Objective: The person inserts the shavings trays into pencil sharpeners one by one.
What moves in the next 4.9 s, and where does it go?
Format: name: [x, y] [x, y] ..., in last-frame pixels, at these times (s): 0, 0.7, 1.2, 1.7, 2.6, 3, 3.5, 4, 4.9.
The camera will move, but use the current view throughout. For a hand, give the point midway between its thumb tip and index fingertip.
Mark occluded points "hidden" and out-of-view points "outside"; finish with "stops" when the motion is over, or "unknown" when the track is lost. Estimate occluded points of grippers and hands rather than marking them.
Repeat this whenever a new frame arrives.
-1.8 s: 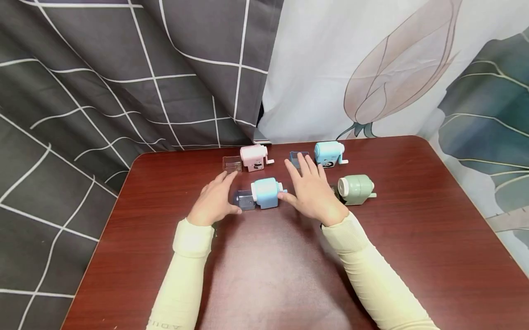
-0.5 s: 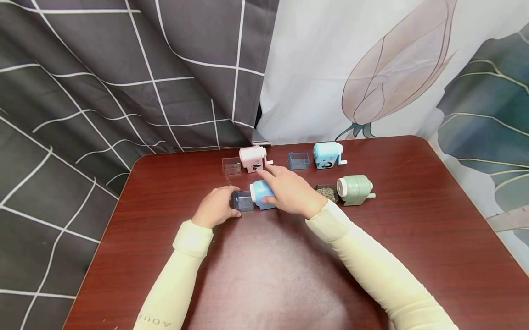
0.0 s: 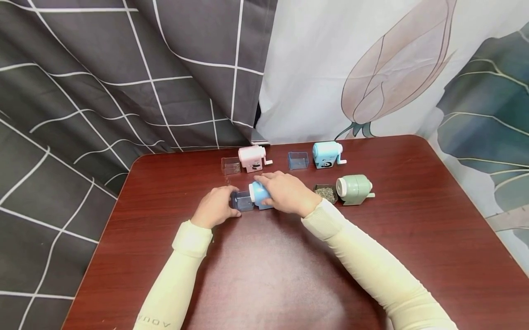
left hand: [243, 204] [245, 204] [250, 203] [252, 202] [257, 202] [257, 202] [259, 200] [260, 200] [264, 200]

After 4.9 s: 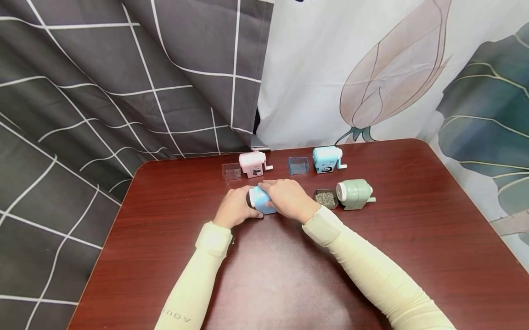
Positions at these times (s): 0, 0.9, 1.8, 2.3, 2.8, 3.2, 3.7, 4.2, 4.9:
left hand: [264, 205] [262, 201] [294, 181] [318, 190] [321, 197] [322, 198] [325, 196] [328, 198] [330, 197]
right hand: [265, 195] [267, 190] [308, 171] [331, 164] [339, 165] [344, 169] [346, 179] [349, 181] [352, 190]

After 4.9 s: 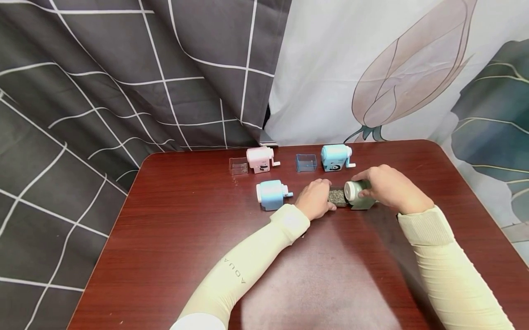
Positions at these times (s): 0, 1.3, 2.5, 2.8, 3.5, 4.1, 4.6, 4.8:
left hand: [338, 196] [343, 197] [344, 198] [347, 199] [350, 198] [352, 200] stops

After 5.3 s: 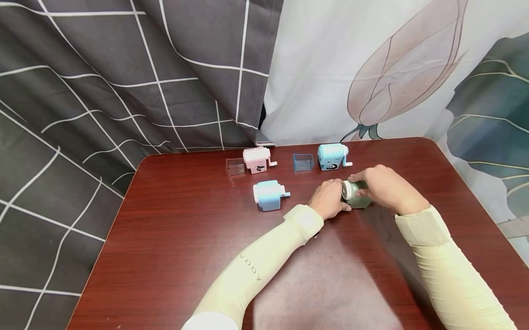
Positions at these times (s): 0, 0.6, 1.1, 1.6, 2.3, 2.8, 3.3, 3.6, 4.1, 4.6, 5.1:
left hand: [352, 197] [354, 195] [355, 196] [354, 196] [322, 180] [259, 151] [232, 159] [226, 164] [231, 166] stops
right hand: [358, 189] [359, 189] [358, 189] [359, 189] [350, 183] [327, 178] [294, 171] [281, 166] [269, 163] [260, 162] [263, 159]

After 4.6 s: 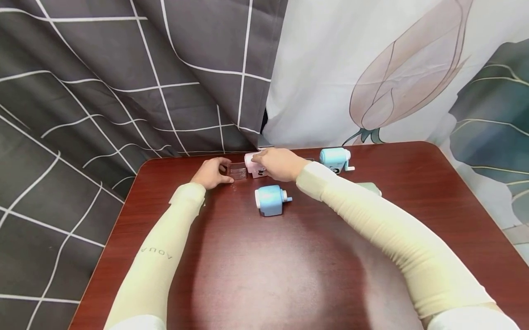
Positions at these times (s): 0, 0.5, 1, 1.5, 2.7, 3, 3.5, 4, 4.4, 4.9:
clear pink shavings tray: [237, 171] [237, 170] [240, 171] [241, 171] [244, 171] stops
left hand: [235, 172] [233, 171] [236, 172] [238, 172] [243, 170] [245, 170] [247, 170] stops
right hand: [262, 166] [264, 163] [266, 160] [267, 159] stops

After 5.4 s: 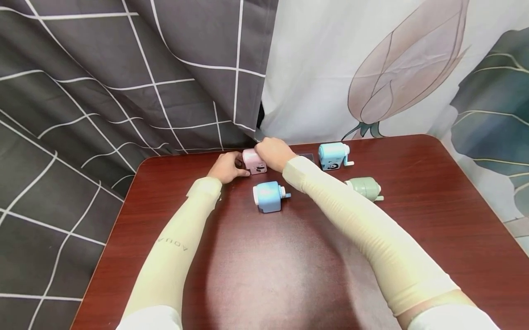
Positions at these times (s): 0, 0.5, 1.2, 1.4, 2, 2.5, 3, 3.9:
left hand: [250, 167] [251, 166] [252, 167] [252, 167] [253, 167] [253, 167] [253, 162] [278, 159]
right hand: [264, 153] [265, 153] [265, 153] [265, 153] [265, 153] [265, 153] [264, 154] [308, 136]

